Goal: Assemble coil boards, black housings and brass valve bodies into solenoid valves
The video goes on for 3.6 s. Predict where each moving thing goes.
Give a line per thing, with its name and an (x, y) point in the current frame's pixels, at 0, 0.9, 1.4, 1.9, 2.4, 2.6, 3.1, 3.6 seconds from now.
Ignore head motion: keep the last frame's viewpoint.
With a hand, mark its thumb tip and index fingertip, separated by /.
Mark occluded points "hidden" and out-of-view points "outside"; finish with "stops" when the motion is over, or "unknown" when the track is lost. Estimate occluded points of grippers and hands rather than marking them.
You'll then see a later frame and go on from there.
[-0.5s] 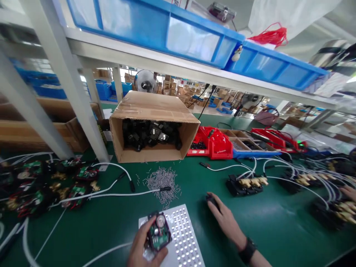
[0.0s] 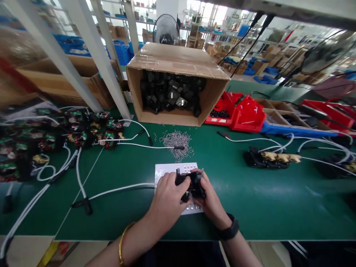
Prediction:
brass valve with coil board and white cable: (183, 185) (174, 175) stops
black plastic housing cover: (196, 184) (175, 180) (176, 179) (179, 178) (176, 180) (177, 179) (175, 183) (175, 183)
black tweezers: hidden (190, 182) (191, 183) (194, 183) (192, 186) (194, 183) (192, 164) (191, 153)
left hand: (188, 199)/(189, 179) (172, 188)/(171, 166) (169, 173)/(172, 168) (178, 166)/(181, 167) (174, 172)/(178, 169) (173, 175)/(175, 157) (162, 132)/(159, 132) (165, 131)/(163, 130)
right hand: (200, 177)/(193, 172) (178, 187)/(175, 182) (178, 187)/(176, 179) (180, 186)/(180, 182) (177, 191)/(177, 181) (177, 189)/(180, 175) (196, 181)/(188, 175) (191, 155)/(190, 156)

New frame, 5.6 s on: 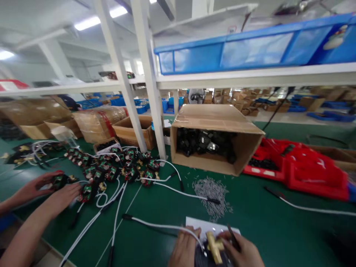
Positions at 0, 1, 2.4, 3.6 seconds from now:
black tweezers: hidden (256, 227) (251, 228) outside
left hand: (201, 265)/(199, 231) (183, 198)/(186, 200) (201, 266)/outside (201, 254)/(195, 222)

